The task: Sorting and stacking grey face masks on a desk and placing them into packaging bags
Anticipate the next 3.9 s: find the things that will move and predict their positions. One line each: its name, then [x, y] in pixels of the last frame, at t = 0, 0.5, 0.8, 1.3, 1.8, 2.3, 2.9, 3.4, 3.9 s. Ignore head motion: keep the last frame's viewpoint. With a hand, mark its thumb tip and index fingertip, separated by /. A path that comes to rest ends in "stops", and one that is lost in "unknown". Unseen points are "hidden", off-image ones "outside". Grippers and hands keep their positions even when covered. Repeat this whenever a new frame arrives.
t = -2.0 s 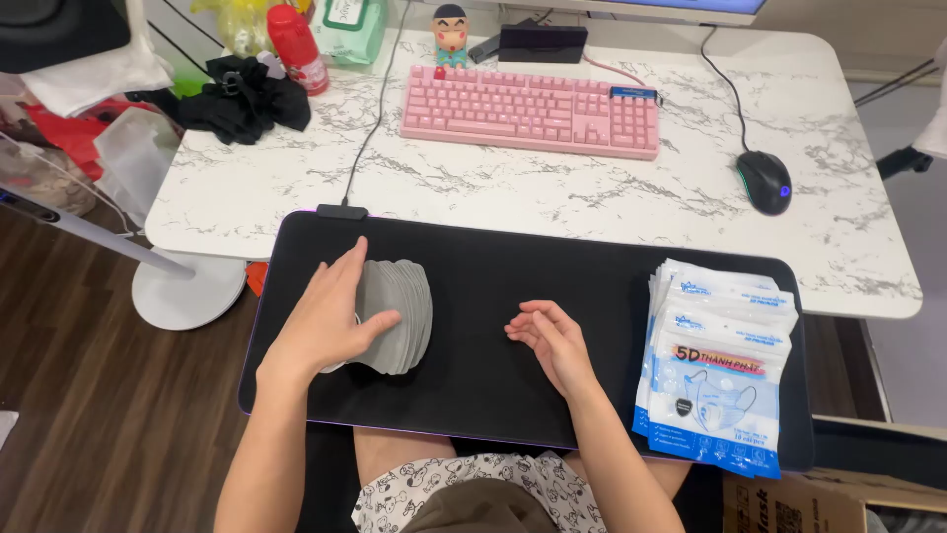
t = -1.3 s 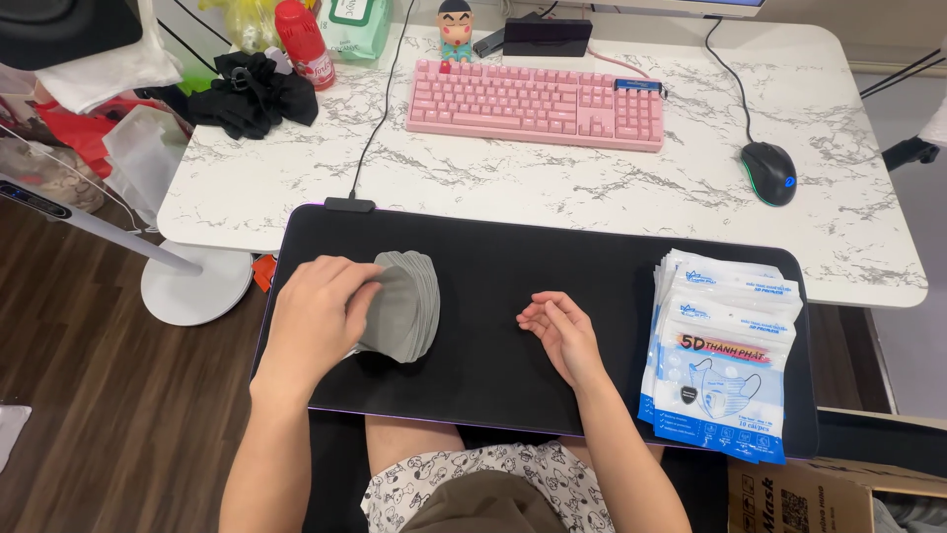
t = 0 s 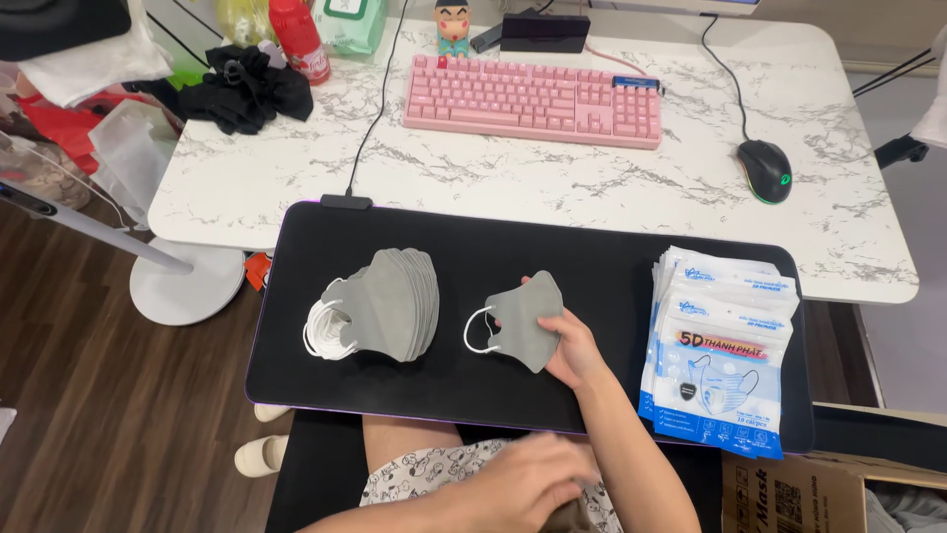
grey face mask: [374, 306] [374, 306] [384, 303] [397, 306] [380, 300] [473, 375] [530, 337] hidden hidden
left hand: [579, 486]/[594, 481] [389, 291]/[380, 242] [390, 280]/[368, 264] [391, 284]/[394, 278] [365, 261]/[366, 257] [471, 327]/[482, 327] [534, 296]/[524, 293] [509, 313]/[507, 299] [384, 275]/[368, 251]
right hand: [537, 317]/[522, 281] [546, 309]/[527, 278] [536, 313]/[519, 289] [542, 308]/[521, 288] [537, 312]/[520, 289] [538, 314]/[523, 289] [534, 323]/[524, 316] [532, 315]/[527, 306] [532, 321]/[523, 298]

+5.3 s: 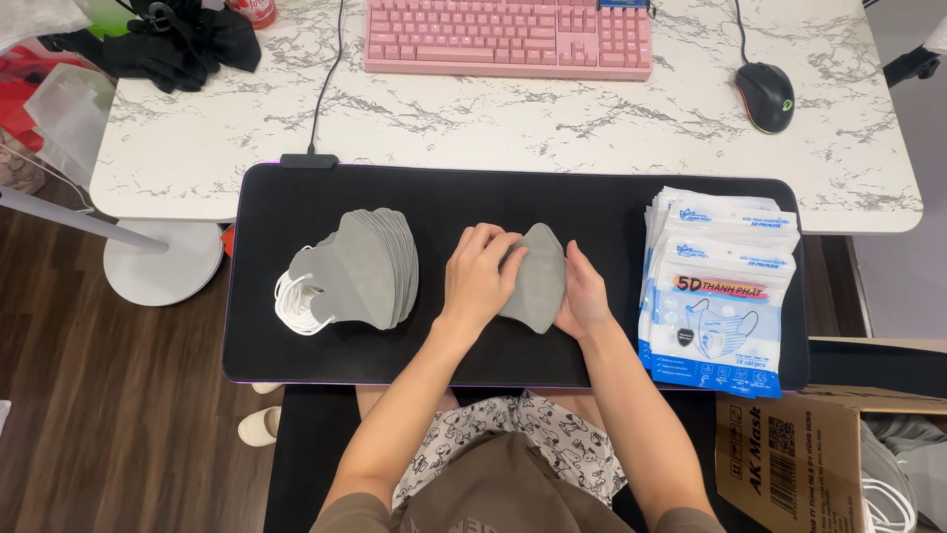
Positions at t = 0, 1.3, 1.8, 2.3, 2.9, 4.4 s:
grey face mask: [349, 271] [360, 268] [349, 267] [528, 282] [529, 280] hidden
left hand: [522, 248]/[517, 242] [364, 245]/[335, 212] [325, 230]/[314, 237] [516, 251]/[519, 248] [521, 242]/[514, 242] [347, 239]/[346, 237]
right hand: [567, 241]/[524, 241] [523, 269]/[512, 241] [523, 265]/[512, 247] [535, 272]/[525, 258] [529, 273]/[521, 254] [520, 268]/[516, 251]

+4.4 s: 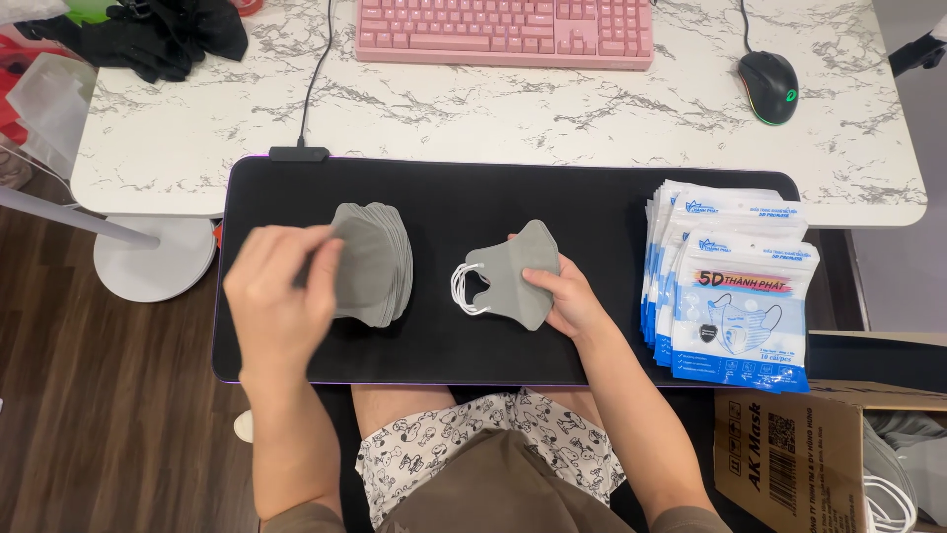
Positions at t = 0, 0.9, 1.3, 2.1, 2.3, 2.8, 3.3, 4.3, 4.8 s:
grey face mask: [357, 266] [529, 279] [533, 275] hidden hidden hidden hidden hidden hidden
grey face mask: hidden [346, 268] [346, 268] [346, 268] [351, 266] [347, 262] [342, 259] [530, 273] hidden
left hand: [338, 238]/[336, 237] [522, 241]/[518, 235] [526, 250]/[522, 231] [337, 247]/[318, 216] [339, 245]/[325, 225] [345, 239]/[322, 224] [307, 224]/[309, 224] [513, 267]/[507, 249] [241, 209]/[243, 226]

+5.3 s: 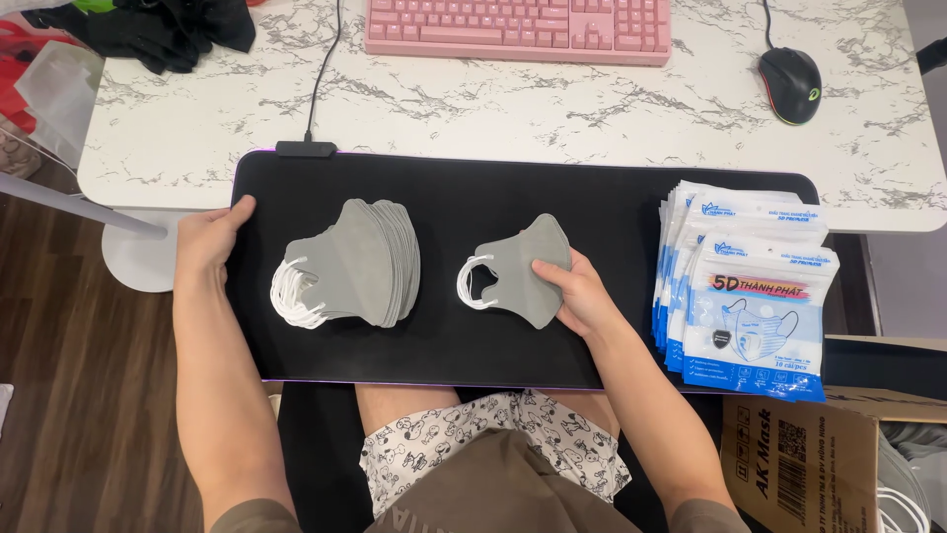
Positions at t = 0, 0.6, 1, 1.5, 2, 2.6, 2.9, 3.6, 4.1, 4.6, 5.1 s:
grey face mask: [346, 264] [346, 264] [346, 264] [346, 264] [346, 264] [335, 255] [440, 300] [540, 280] hidden hidden hidden
left hand: [248, 203]/[240, 217] [248, 205]/[242, 217] [250, 202]/[230, 215] [248, 202]/[205, 235] [240, 199]/[237, 224] [313, 213]/[302, 216] [432, 253]/[436, 257] [540, 243]/[553, 213] [526, 268]/[530, 220] [342, 249]/[324, 216] [315, 250]/[306, 258]
right hand: [532, 258]/[526, 246] [528, 257]/[524, 243] [529, 261]/[520, 237] [529, 259]/[520, 237] [532, 262]/[526, 243] [532, 263]/[525, 249] [533, 263]/[526, 248] [535, 273]/[530, 259] stops

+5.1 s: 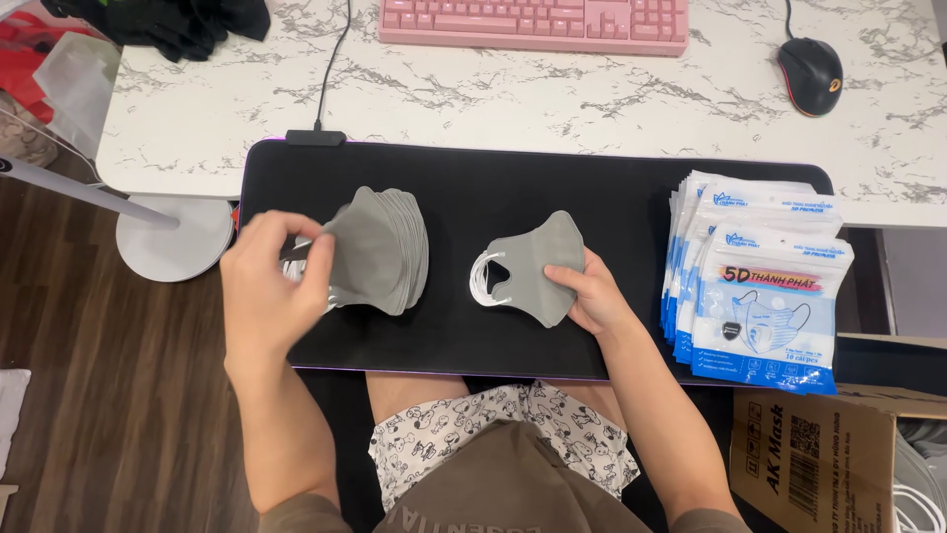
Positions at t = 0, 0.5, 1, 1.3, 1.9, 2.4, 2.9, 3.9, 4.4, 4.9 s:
grey face mask: [363, 255] [545, 273] [547, 277] hidden hidden hidden hidden hidden hidden hidden
grey face mask: hidden [358, 254] [358, 254] [358, 254] [362, 250] [381, 268] [549, 278] [551, 274] hidden hidden
left hand: [331, 237]/[322, 244] [531, 244]/[525, 241] [536, 245]/[528, 240] [519, 263]/[510, 243] [365, 234]/[348, 211] [362, 247]/[365, 240] [540, 252]/[536, 241] [543, 257]/[534, 230] [353, 237]/[337, 202] [328, 216]/[325, 213]

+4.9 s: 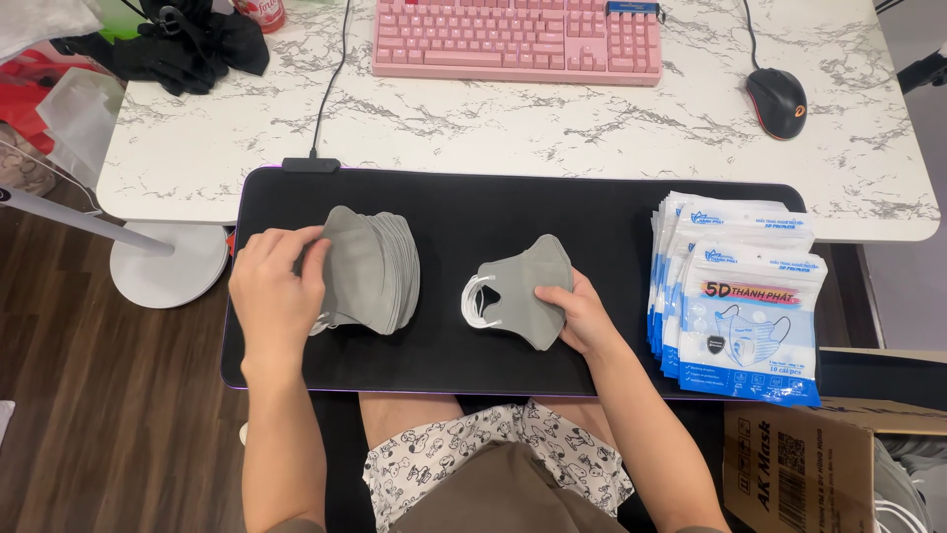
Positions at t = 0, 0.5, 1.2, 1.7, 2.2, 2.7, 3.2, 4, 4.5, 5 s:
bunch of grey face masks: [528, 292] [535, 298] [545, 293] [524, 291] [569, 253] [587, 328] [569, 333] [567, 323] [585, 320] [577, 330]
grey face mask: [355, 271] [532, 301] [545, 293] hidden hidden hidden hidden hidden hidden hidden
blue and white mask packaging bag: [750, 323] [750, 323] [750, 323] [738, 320] [523, 329] [512, 322] [505, 299] [491, 320] [484, 313] [498, 297]
left hand: [322, 239]/[319, 236] [523, 277]/[522, 265] [552, 261]/[541, 249] [687, 319]/[658, 316] [505, 277]/[526, 263] [583, 381]/[565, 319] [519, 341]/[541, 308] [549, 350]/[544, 331] [515, 325]/[537, 324] [534, 340]/[552, 311]
right hand: [537, 287]/[534, 269] [532, 287]/[530, 266] [533, 285]/[539, 279] [537, 287]/[534, 263] [544, 294]/[549, 275] [559, 325]/[556, 325] [562, 324]/[556, 325] [550, 328]/[546, 316] [597, 331]/[594, 317] [555, 342]/[570, 332]

